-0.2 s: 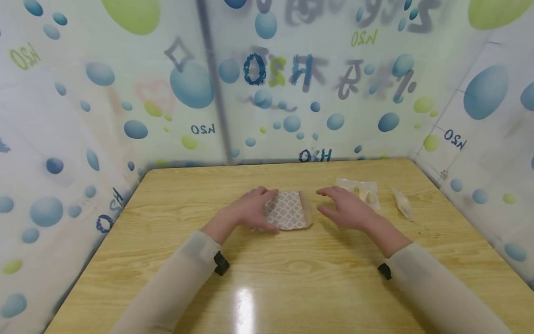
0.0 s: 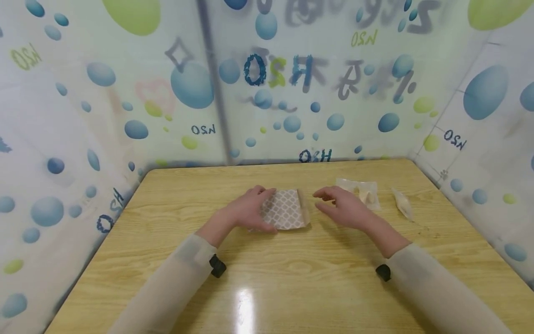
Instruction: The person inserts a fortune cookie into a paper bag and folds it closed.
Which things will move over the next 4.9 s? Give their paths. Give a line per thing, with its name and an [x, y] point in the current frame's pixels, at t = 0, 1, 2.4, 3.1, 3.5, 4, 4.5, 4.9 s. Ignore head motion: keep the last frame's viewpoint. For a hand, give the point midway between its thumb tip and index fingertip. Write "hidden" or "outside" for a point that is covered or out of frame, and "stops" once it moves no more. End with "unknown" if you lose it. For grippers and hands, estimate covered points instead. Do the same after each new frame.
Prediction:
patterned paper bag: [284, 210] [283, 204] [281, 201] [281, 203] [280, 202] [277, 204] stops
right hand: [310, 201] [299, 198] [291, 204] [285, 212] [287, 203] [301, 200] [380, 183] [399, 197]

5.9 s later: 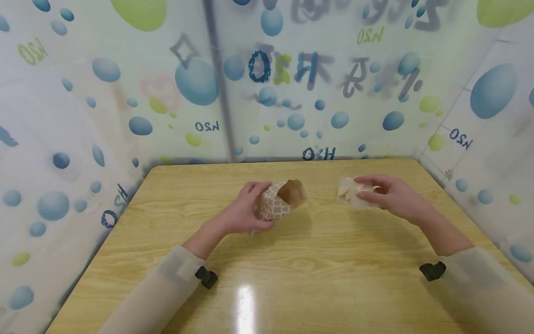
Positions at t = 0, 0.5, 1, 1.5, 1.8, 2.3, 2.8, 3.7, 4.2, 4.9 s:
wrapped fortune cookie: [359, 194] [319, 198] [309, 196] [302, 195] [297, 192] [294, 197] hidden hidden hidden hidden
wrapped fortune cookie: [372, 194] [372, 194] [372, 194] [372, 194] [372, 194] [372, 194] [371, 194] [371, 194] [382, 195] [344, 188]
right hand: [353, 187] [315, 191] [304, 189] [302, 190] [306, 187] [301, 194] [333, 187] [366, 194] [372, 191] [339, 184]

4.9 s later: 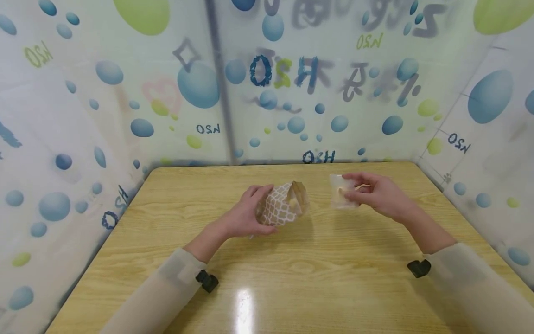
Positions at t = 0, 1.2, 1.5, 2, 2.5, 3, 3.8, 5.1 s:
wrapped fortune cookie: [344, 190] [306, 203] [302, 202] [306, 199] [301, 201] [294, 195] [293, 197] hidden
right hand: [339, 186] [300, 197] [298, 196] [305, 189] [296, 194] [298, 191] [293, 195] [341, 185]

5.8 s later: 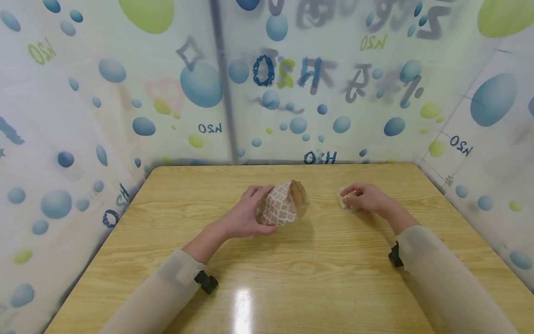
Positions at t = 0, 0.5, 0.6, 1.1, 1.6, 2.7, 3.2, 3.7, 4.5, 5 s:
wrapped fortune cookie: [346, 199] [342, 205] [340, 204] [334, 199] [316, 205] [304, 202] [302, 204] [297, 198] stops
right hand: [338, 197] [335, 198] [333, 198] [329, 192] [312, 196] [302, 194] [295, 197] [303, 192] [298, 195] [294, 199]

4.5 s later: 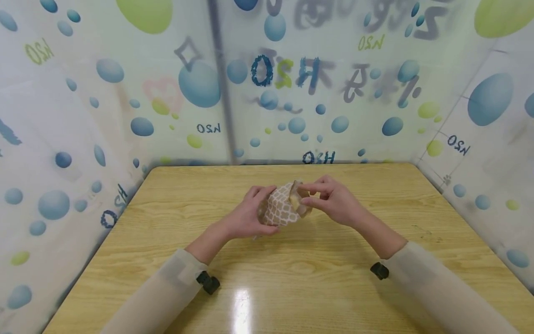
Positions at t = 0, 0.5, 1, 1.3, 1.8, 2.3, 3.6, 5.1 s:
patterned paper bag: [280, 207] [281, 207] [283, 207] [284, 207] [282, 200] [290, 199] [291, 206] [294, 213]
left hand: [274, 208] [274, 208] [276, 208] [276, 208] [275, 203] [279, 199] stops

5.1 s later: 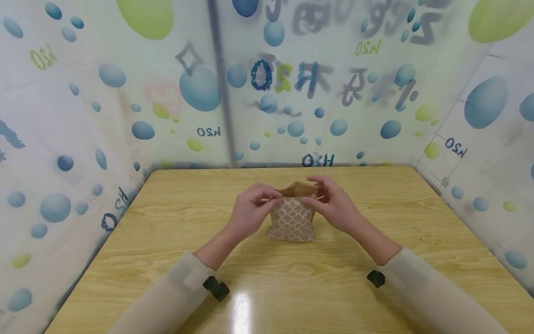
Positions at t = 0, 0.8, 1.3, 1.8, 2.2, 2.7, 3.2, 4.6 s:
patterned paper bag: [293, 215] [293, 220] [293, 221] [294, 222] [292, 223] [294, 231] stops
left hand: [276, 199] [280, 202] [279, 203] [280, 203] [278, 201] [276, 207] [287, 209] [278, 208]
right hand: [300, 190] [296, 199] [296, 201] [296, 202] [298, 201] [300, 207] [292, 202] [297, 207]

